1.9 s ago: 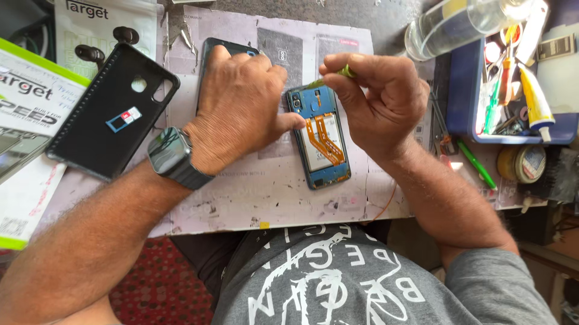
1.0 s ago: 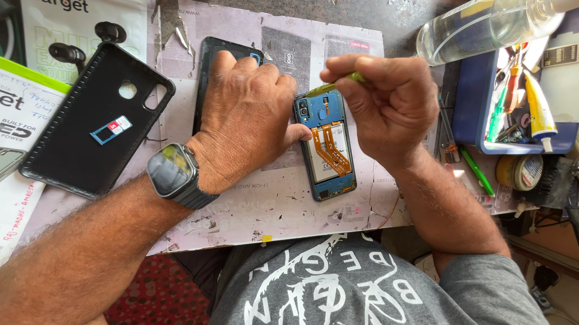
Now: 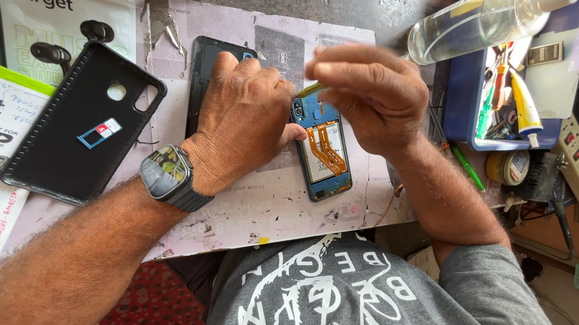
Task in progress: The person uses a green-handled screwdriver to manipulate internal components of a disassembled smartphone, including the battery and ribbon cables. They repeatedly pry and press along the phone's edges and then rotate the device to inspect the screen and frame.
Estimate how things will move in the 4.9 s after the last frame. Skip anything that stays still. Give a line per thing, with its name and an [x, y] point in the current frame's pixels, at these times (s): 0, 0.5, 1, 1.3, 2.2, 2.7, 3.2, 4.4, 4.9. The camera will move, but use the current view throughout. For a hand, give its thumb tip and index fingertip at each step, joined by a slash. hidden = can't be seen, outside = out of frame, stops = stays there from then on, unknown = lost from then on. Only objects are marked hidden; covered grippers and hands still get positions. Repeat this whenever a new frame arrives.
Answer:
opened blue smartphone: [322, 145] [320, 145] [317, 143] [318, 137] stops
green-handled screwdriver: [311, 88] [317, 89] [318, 83] [319, 79] [314, 73] [311, 75] [311, 76] stops
left hand: [303, 143]/[274, 108] [300, 140]/[275, 105] [298, 130]/[289, 91] [296, 127]/[283, 88] [295, 126]/[277, 89] [294, 128]/[274, 89] [292, 126]/[277, 86] stops
right hand: [320, 96]/[321, 78] [326, 93]/[328, 75] [315, 90]/[319, 69] [318, 84]/[320, 62] [315, 79]/[316, 57] [315, 82]/[315, 58] [311, 84]/[307, 61] [317, 84]/[315, 68] [320, 83]/[316, 73]

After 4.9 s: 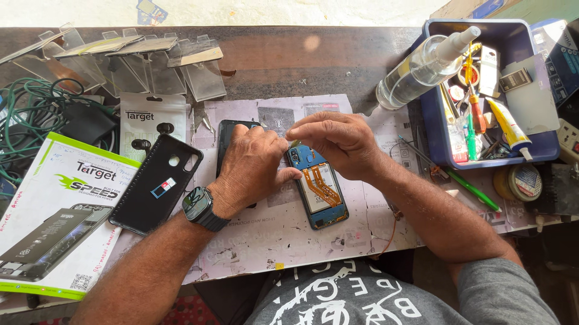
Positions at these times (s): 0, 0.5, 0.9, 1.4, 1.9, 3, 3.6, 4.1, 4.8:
opened blue smartphone: [317, 185] [316, 187] [316, 187] [315, 186] [310, 182] [305, 179] [303, 187] [293, 177] [293, 177]
green-handled screwdriver: [295, 144] [294, 143] [293, 143] [292, 144] [287, 144] [322, 133] [308, 180] [333, 164] [355, 197]
left hand: [298, 180]/[282, 152] [298, 181]/[282, 153] [298, 181]/[281, 152] [298, 180]/[281, 153] [295, 179]/[279, 151] [289, 164]/[280, 146] [277, 147]/[275, 149] [225, 146]/[213, 149] [263, 182]/[260, 162]
right hand: [301, 145]/[295, 139] [297, 152]/[289, 144] [297, 149]/[290, 138] [299, 146]/[294, 136] [292, 148]/[286, 138] [320, 131]/[318, 119] [303, 190]/[293, 175] [335, 169]/[323, 155] [343, 177]/[347, 165]

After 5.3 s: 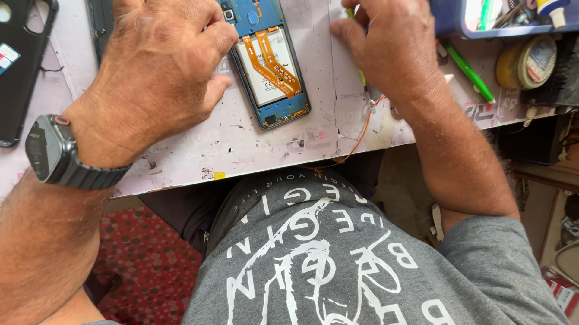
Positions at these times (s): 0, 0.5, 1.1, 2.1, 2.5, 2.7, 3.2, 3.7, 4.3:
opened blue smartphone: [266, 60] [265, 48] [274, 57] [286, 64] [278, 84] [274, 78] [299, 79] [311, 86] [307, 93]
green-handled screwdriver: [360, 68] [361, 47] [363, 16] stops
left hand: [230, 83]/[229, 43] [266, 133]/[231, 79] [273, 138]/[255, 90] [267, 59]/[271, 50] [257, 78]/[270, 58] [254, 75]/[267, 50] [274, 62]/[260, 25] [270, 62]/[252, 21] [264, 69]/[249, 61]
right hand: [337, 25]/[352, 9] [308, 29]/[311, 11] [259, 7]/outside [310, 37]/outside [320, 58]/[286, 19] [311, 51]/[281, 18] [296, 35]/[260, 20] [280, 55]/[243, 56] [287, 64]/[254, 32]

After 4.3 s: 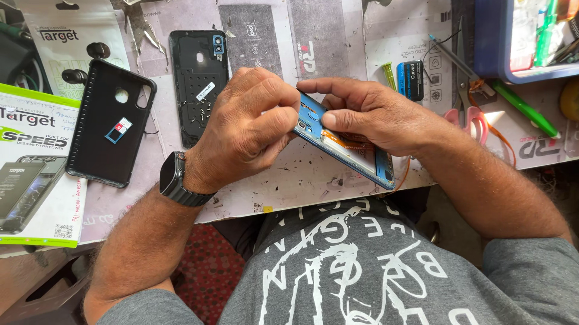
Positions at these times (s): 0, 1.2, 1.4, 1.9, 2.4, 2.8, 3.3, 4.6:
opened blue smartphone: [342, 142] [349, 125] [331, 51] [342, 117] [351, 136] [349, 145] stops
left hand: [302, 126]/[288, 127] [298, 123]/[283, 105] [286, 96]/[269, 84] [305, 109]/[286, 90] [310, 116]/[295, 114] [309, 126]/[296, 128] [316, 130]/[296, 126] [307, 124]/[288, 119]
right hand: [323, 119]/[298, 89] [410, 46]/[317, 103] [459, 25]/[351, 55] [340, 76]/[316, 69] [334, 98]/[304, 98] [327, 112]/[294, 109] [326, 110]/[294, 110] [324, 104]/[296, 109]

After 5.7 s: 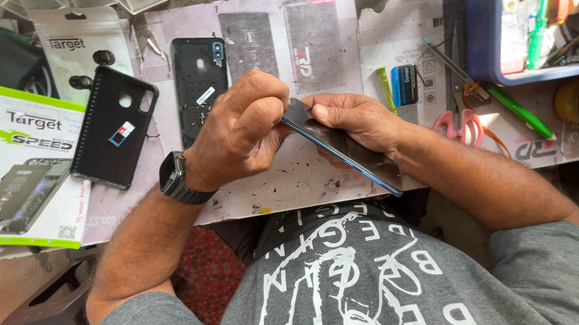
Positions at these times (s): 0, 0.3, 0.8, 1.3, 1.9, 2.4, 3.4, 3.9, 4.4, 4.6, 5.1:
left hand: [300, 126]/[282, 118] [303, 123]/[287, 117] [332, 149]/[308, 137] [327, 142]/[294, 126] [331, 150]/[298, 127] [329, 145]/[308, 131] [337, 166]/[319, 145] [336, 155]/[337, 156] [344, 165]/[331, 155] [327, 151]/[305, 143] [320, 161]/[293, 151]
right hand: [319, 103]/[290, 117] [320, 99]/[291, 110] [314, 100]/[293, 114] [318, 102]/[287, 116] [317, 106]/[294, 122] [317, 104]/[300, 123] [316, 106]/[294, 116] [314, 102]/[292, 110] [316, 105]/[294, 116] [324, 112]/[293, 113] [347, 178]/[298, 119]

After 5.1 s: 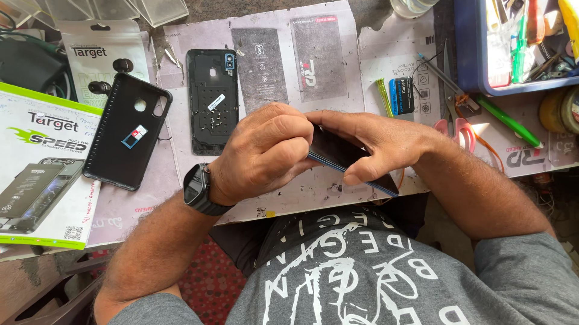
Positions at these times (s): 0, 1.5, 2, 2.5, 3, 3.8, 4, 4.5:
opened blue smartphone: [338, 155] [341, 173] [341, 171] [339, 171] [342, 177] [336, 179] stops
left hand: [324, 162]/[300, 151] [337, 191]/[314, 183] [324, 185]/[309, 181] [329, 190]/[311, 179] [340, 198]/[312, 181] [341, 204]/[305, 178] stops
right hand: [349, 179]/[302, 124] [369, 203]/[298, 150] [366, 196]/[299, 142] [359, 203]/[303, 143] [362, 205]/[306, 156] [364, 211]/[308, 155] stops

